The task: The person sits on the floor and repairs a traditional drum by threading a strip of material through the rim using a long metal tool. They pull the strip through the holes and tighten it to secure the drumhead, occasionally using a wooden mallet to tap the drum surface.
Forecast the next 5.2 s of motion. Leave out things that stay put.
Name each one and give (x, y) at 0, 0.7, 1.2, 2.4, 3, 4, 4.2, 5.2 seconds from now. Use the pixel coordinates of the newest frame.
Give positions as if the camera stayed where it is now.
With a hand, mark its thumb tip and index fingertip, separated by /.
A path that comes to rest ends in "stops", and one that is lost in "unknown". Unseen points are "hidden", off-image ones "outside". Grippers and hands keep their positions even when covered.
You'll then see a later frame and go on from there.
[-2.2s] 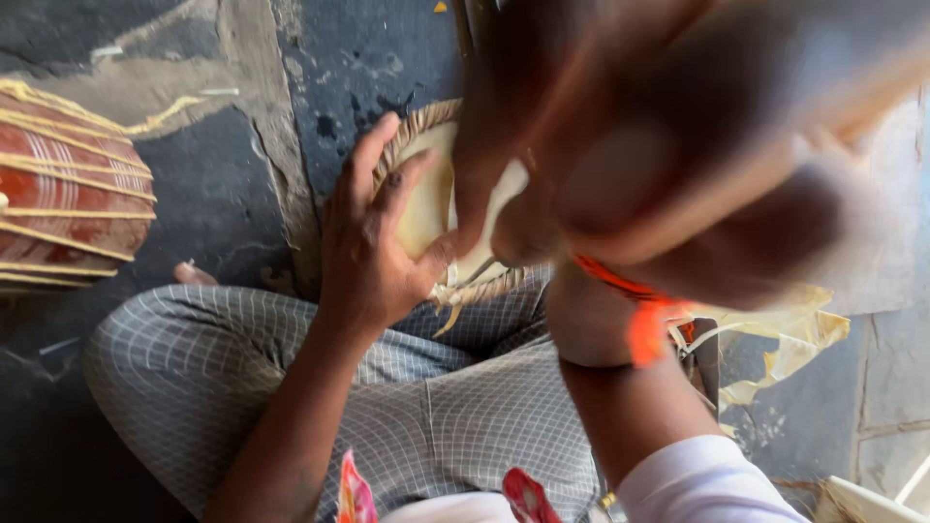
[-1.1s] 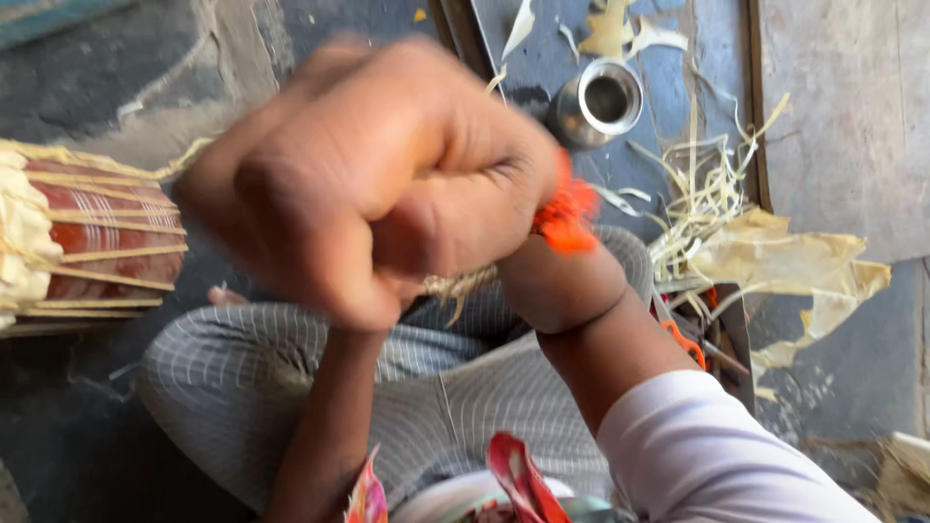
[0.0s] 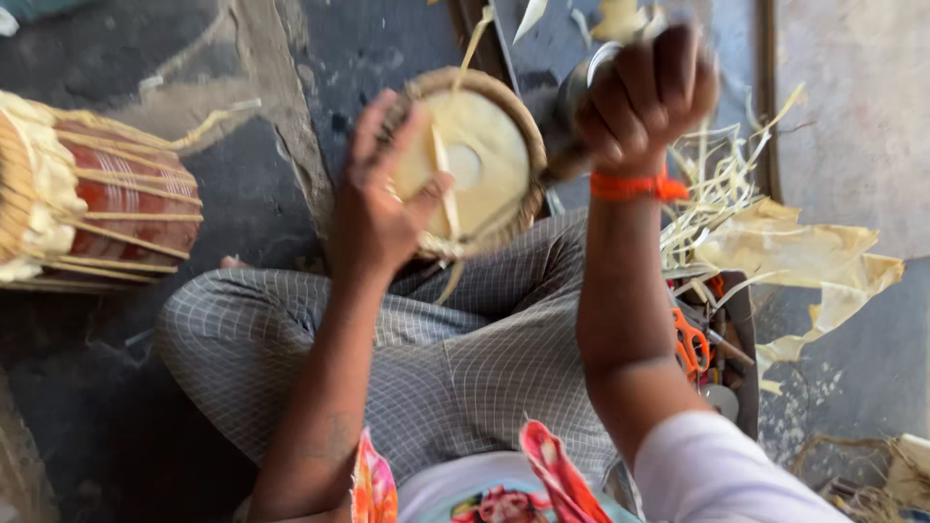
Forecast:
wooden-handled metal awl: (559, 166) (448, 154) (467, 168) stops
thin pale rawhide lacing strip: hidden hidden hidden (716, 181) (809, 193) (568, 322) (555, 309) (621, 112)
left hand: (456, 182)/(423, 118) (444, 189)/(416, 123) (421, 197)/(400, 151) (440, 169)/(421, 125) (428, 168)/(410, 127) (575, 329)/(567, 322) (550, 309)/(541, 319) (575, 340)/(568, 320)
right hand: (448, 104)/(456, 96) (408, 9)/(430, 37) (483, 163)/(505, 102) (718, 193)/(720, 186) (828, 212)/(841, 200) (590, 339)/(597, 301) (564, 339)/(568, 312) (639, 110)/(638, 111)

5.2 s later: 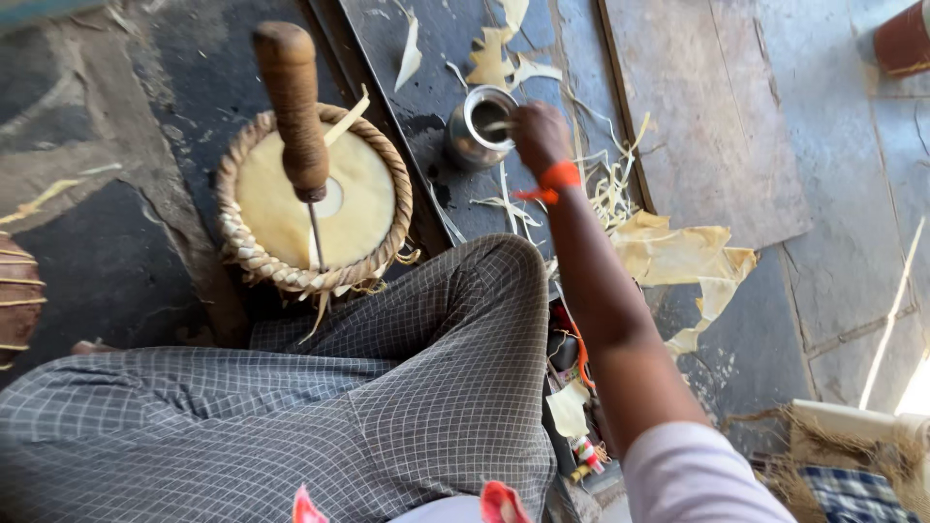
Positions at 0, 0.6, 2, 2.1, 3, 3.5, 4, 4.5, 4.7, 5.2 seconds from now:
wooden-handled metal awl: (308, 177) (308, 177) (308, 177) (308, 177) (308, 177) (308, 177) (308, 177) (312, 171) (345, 154) (328, 149)
thin pale rawhide lacing strip: (498, 126) (460, 319) (442, 374) (450, 337) (298, 439) (318, 425) (329, 426) (348, 397) (339, 401) (279, 480)
left hand: (456, 341)/(447, 322) outside/(368, 497) (431, 460)/(419, 462) (404, 481)/(387, 482) (313, 302)/(321, 288) (325, 302)/(327, 289) (331, 301)/(330, 290) (339, 296)/(342, 290) (332, 294)/(334, 291) (355, 282)/(366, 244)
right hand: (514, 123)/(513, 125) (479, 350)/(485, 332) (489, 214)/(492, 229) (499, 210)/(499, 226) (425, 268)/(432, 285) (419, 274)/(426, 289) (415, 278)/(425, 291) (319, 108)/(334, 95) (329, 36)/(332, 25) (305, 72)/outside

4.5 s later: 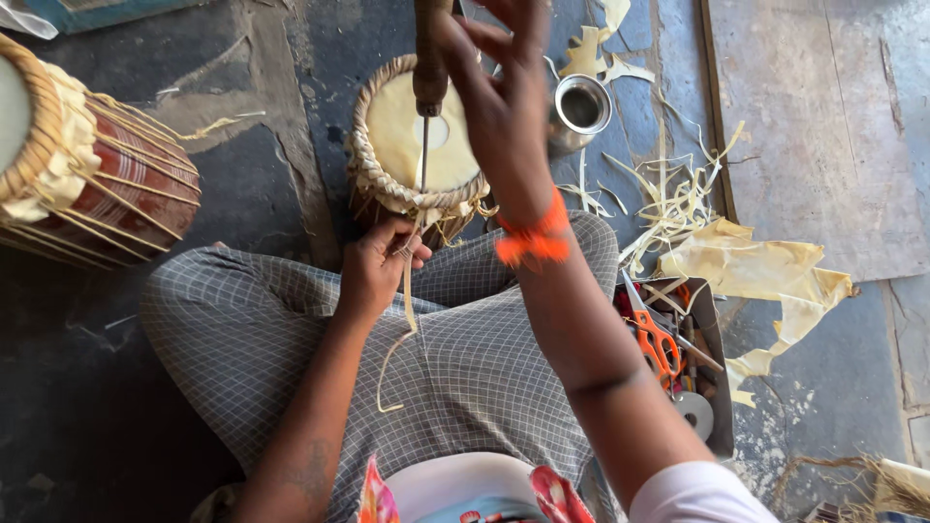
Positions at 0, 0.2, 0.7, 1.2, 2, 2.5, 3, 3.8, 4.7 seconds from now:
wooden-handled metal awl: (429, 94) (453, 97) (441, 82) (438, 239) (434, 415) (434, 415) (434, 415) (434, 415) (457, 407)
thin pale rawhide lacing strip: (410, 317) (404, 313) (343, 364) (343, 364) (417, 258) (466, 182) (482, 177) (505, 184) (446, 85)
left hand: (416, 239)/(420, 235) (412, 233)/(414, 231) (434, 221)/(452, 183) (425, 188)/(435, 166) (423, 221)/(435, 223) (427, 234)/(436, 233) (417, 246)/(427, 246) (424, 217)/(432, 220) (418, 184)/(394, 156)
right hand: (445, 45)/(458, 39) outside (441, 14)/outside (484, 161)/(458, 101) (453, 156)/(464, 156) (463, 169)/(466, 169) (450, 172)/(442, 164) (441, 168)/(454, 168) (448, 425)/(424, 396)

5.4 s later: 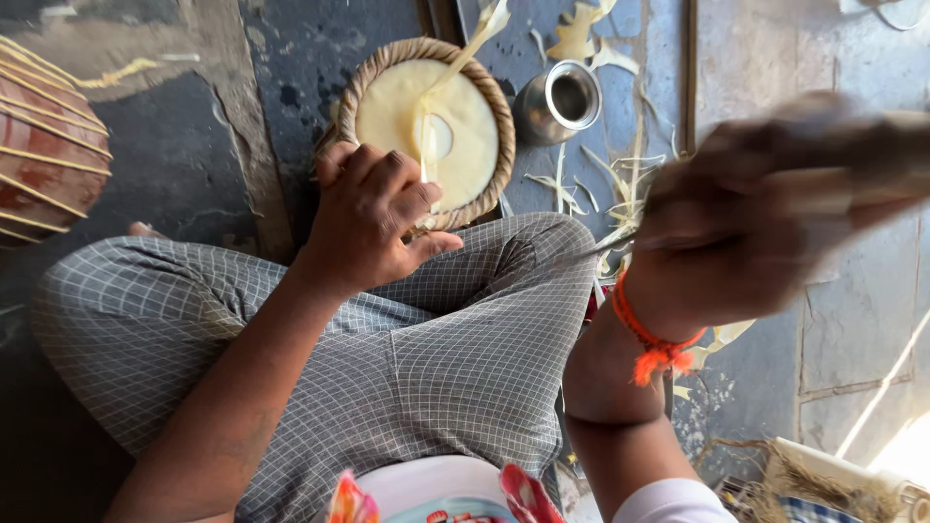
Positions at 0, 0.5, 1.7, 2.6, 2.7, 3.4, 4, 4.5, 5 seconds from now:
wooden-handled metal awl: (697, 218) (607, 133) (586, 57) (614, 104) (626, 122) (619, 162) (621, 258) (526, 371) (535, 348)
left hand: (459, 242)/(433, 196) (440, 241)/(438, 187) (430, 241)/(431, 192) (433, 239)/(433, 195) (432, 237)/(433, 195) (431, 248)/(433, 200) (439, 244)/(439, 196) stops
right hand: (811, 206)/(882, 134) (814, 82)/(708, 95) outside outside/(674, 40) (746, 25)/(696, 70) (677, 147)/(661, 89) (656, 296)/(617, 246) (530, 399)/(526, 347) (539, 381)/(534, 329)

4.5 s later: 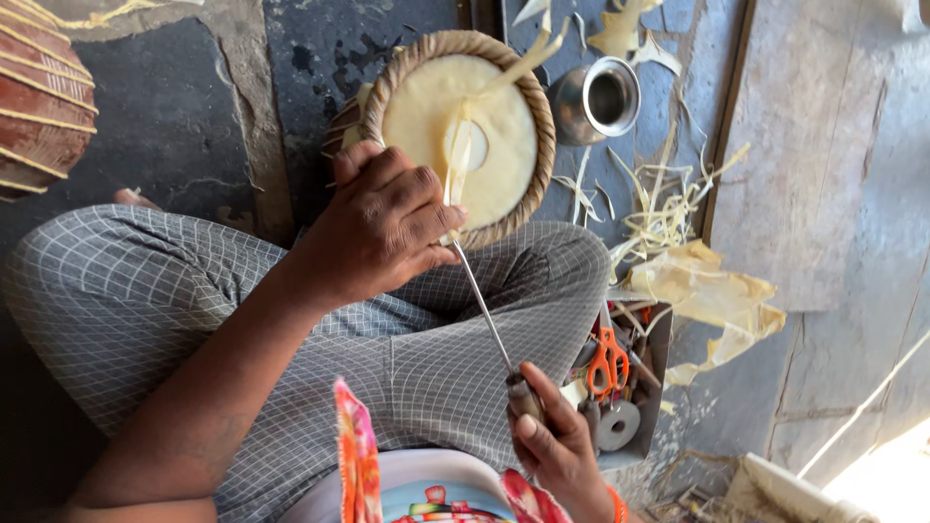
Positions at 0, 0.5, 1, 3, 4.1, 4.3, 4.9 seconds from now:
wooden-handled metal awl: (522, 392) (536, 379) (496, 365) (489, 379) stops
thin pale rawhide lacing strip: (494, 87) (494, 87) (494, 87) (536, 130) (524, 282) (521, 254) (434, 163)
right hand: (523, 424)/(525, 368) (537, 414)/(539, 361) (488, 389)/(489, 335) (474, 158)/(483, 156) (555, 360)/(540, 334) (549, 354)/(543, 316) (506, 351)/(522, 285)

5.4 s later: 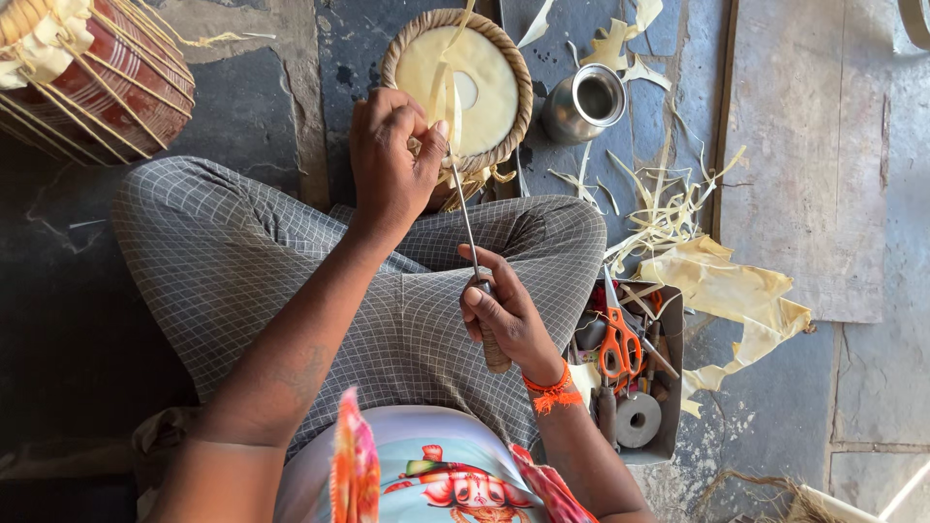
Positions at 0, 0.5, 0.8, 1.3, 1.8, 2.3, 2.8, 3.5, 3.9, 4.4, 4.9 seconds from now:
wooden-handled metal awl: (481, 291) (482, 292) (486, 290) (542, 342) (491, 417) (491, 417) (491, 417) (491, 417) (491, 417) (491, 417) (725, 261)
thin pale rawhide lacing strip: (440, 94) (450, 104) (459, 107) (459, 168) (461, 164) (462, 166) (473, 188) (458, 212) (455, 164) (470, 222) (470, 222)
left hand: (443, 127)/(421, 139) (455, 144)/(437, 147) (467, 156)/(446, 149) (456, 145)/(440, 135) (439, 140)/(438, 130) (438, 142)/(437, 131) (433, 150)/(430, 133) (454, 121)/(449, 109) (442, 170)/(440, 139) (441, 171)/(436, 141) (453, 166)/(436, 138)
right hand: (469, 292)/(462, 250) (471, 292)/(461, 251) (490, 283)/(470, 248) (528, 359)/(522, 326) (439, 173)/(425, 184) (435, 182)/(443, 175) (504, 227)/(508, 230) (441, 168)/(463, 181) (453, 169)/(471, 181) (512, 341)/(528, 311) (764, 237)/(710, 229)

